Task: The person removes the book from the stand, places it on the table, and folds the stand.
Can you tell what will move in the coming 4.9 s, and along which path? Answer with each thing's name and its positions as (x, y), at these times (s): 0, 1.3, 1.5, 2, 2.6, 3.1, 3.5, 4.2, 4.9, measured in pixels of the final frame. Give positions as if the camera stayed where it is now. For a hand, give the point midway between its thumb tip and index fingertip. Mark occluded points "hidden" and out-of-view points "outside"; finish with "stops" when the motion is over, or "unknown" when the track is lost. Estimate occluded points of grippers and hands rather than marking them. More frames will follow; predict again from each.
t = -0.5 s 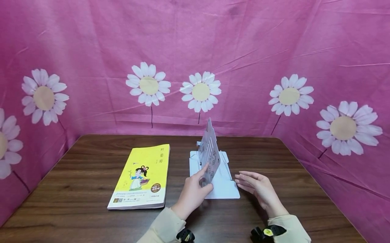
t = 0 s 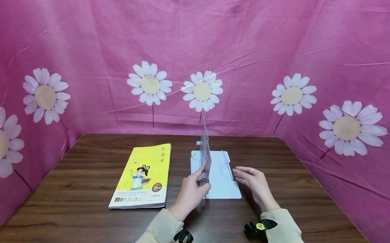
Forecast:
white folding book stand with unicorn print: (208, 163) (206, 164) (207, 163) (207, 163) (208, 163) (208, 163) (208, 163) (209, 163) (216, 162)
left hand: (211, 174) (210, 174) (211, 173) (211, 174) (211, 174) (211, 174) (212, 174) (214, 174) (219, 178)
right hand: (241, 170) (231, 174) (230, 174) (228, 176) (226, 177) (227, 180) (228, 179) (228, 173) (229, 160)

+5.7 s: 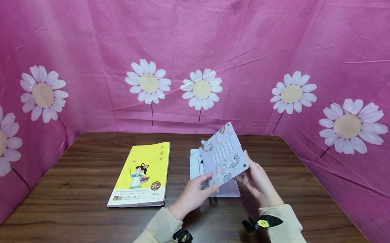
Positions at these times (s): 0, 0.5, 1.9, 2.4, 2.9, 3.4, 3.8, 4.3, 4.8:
white folding book stand with unicorn print: (219, 161) (221, 164) (222, 169) stops
left hand: (220, 181) (210, 176) unknown
right hand: (244, 153) (251, 157) (251, 171) (251, 174) (250, 177) stops

